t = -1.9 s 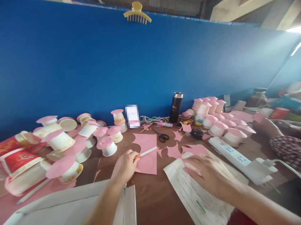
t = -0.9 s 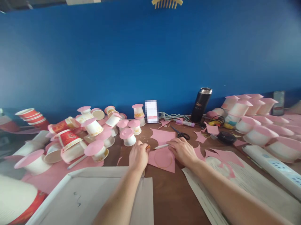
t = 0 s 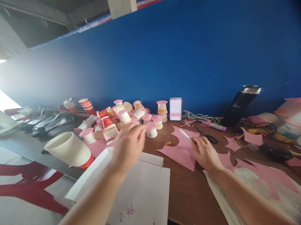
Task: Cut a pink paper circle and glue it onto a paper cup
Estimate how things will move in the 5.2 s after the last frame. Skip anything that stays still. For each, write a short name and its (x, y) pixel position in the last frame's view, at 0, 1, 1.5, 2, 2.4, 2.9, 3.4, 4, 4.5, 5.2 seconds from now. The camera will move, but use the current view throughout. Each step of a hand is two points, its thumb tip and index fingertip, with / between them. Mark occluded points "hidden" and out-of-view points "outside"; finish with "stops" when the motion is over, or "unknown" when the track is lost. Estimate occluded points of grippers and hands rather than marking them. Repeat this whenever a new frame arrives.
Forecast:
white marker with orange end: (187, 137) (186, 139) (186, 139) (201, 134) (212, 134) (210, 135) (204, 135) (206, 133) (209, 139) (205, 138)
red and white paper cup: (66, 146) hidden hidden hidden (191, 126) (192, 128) (191, 131) (179, 127) (182, 126) (190, 134)
right hand: (192, 143)/(191, 141) (191, 145)/(189, 142) (191, 145)/(189, 143) (197, 139)/(198, 140) (206, 139)/(204, 137) (198, 135)/(197, 130) (199, 134)/(195, 132) (203, 139)/(203, 128) (202, 136)/(200, 131) (196, 135)/(200, 131)

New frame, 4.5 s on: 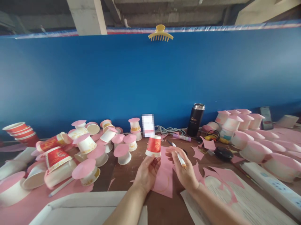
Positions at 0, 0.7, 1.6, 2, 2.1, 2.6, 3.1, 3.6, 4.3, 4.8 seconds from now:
white marker with orange end: (179, 156) (176, 155) (177, 169) (178, 170) (177, 170) (177, 169) stops
red and white paper cup: (154, 146) (162, 154) (156, 147) (158, 148) (159, 148) stops
left hand: (154, 156)/(154, 155) (163, 162)/(162, 163) (154, 157)/(155, 157) (158, 158)/(159, 158) (159, 159)/(161, 159) (162, 160)/(163, 161) (162, 160)/(164, 159) (163, 160)/(164, 160) stops
right hand: (173, 154)/(171, 149) (168, 153)/(171, 148) (172, 167)/(168, 157) (169, 166)/(166, 161) (168, 166)/(166, 161) (168, 165)/(167, 160) (169, 163)/(167, 159) stops

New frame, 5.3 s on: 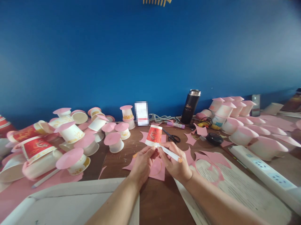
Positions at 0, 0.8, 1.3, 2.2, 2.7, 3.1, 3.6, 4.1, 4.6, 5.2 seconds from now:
white marker with orange end: (170, 153) (170, 154) (169, 155) (172, 143) (175, 142) (172, 155) stops
right hand: (161, 150)/(160, 147) (160, 151)/(159, 148) (159, 153)/(158, 150) (165, 139)/(166, 135) (170, 139)/(171, 131) (163, 150)/(158, 145) stops

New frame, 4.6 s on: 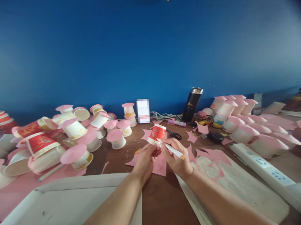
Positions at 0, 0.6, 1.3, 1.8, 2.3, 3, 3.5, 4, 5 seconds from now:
left hand: (157, 144)/(158, 146) (156, 143)/(156, 143) (153, 142)/(153, 142) (151, 141)/(151, 140) (150, 141)/(150, 140) stops

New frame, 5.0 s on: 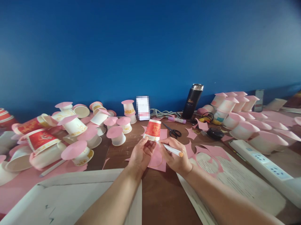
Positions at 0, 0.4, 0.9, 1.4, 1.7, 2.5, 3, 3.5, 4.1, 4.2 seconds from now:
white marker with orange end: (172, 149) (172, 149) (176, 143) (173, 149) (171, 150) (168, 150) (169, 150) (171, 148) stops
left hand: (148, 137)/(148, 136) (148, 137)/(148, 136) (150, 138)/(148, 137) (150, 139)/(148, 137) (151, 139)/(150, 138) (159, 142)/(159, 141) stops
right hand: (161, 145)/(160, 144) (161, 145)/(159, 144) (168, 138)/(165, 132) (164, 143)/(160, 135) (162, 145)/(159, 138) (160, 146)/(157, 143) (160, 145)/(158, 142) (161, 145)/(159, 142) stops

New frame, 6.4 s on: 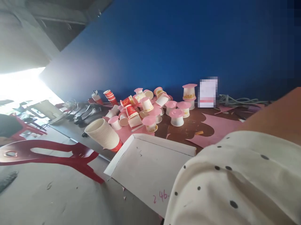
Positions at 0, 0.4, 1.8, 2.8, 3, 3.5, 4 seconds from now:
white marker with orange end: (277, 134) (276, 133) (262, 138) stops
red and white paper cup: (241, 74) (255, 42) (233, 116) (230, 117) stops

